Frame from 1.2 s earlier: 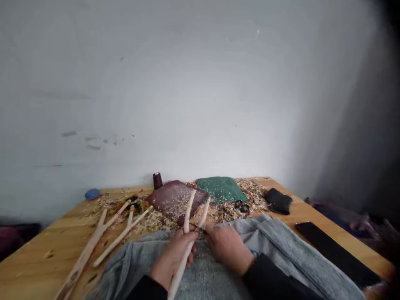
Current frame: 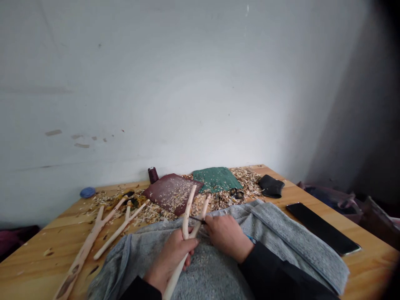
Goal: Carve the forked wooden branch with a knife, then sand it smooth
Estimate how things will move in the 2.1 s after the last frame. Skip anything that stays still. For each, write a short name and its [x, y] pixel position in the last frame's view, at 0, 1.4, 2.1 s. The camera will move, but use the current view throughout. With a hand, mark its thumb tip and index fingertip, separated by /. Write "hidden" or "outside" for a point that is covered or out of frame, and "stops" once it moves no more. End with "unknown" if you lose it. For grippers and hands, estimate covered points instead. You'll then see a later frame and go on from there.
pale forked wooden branch: [186, 240] [178, 228] [182, 228]
carving knife with blue handle end: [205, 222] [201, 222] [199, 229]
left hand: [199, 240]/[198, 234] [192, 232]/[191, 228] [193, 232]/[193, 224]
right hand: [208, 225]/[209, 224] [203, 228]/[201, 224] [200, 231]/[202, 232]

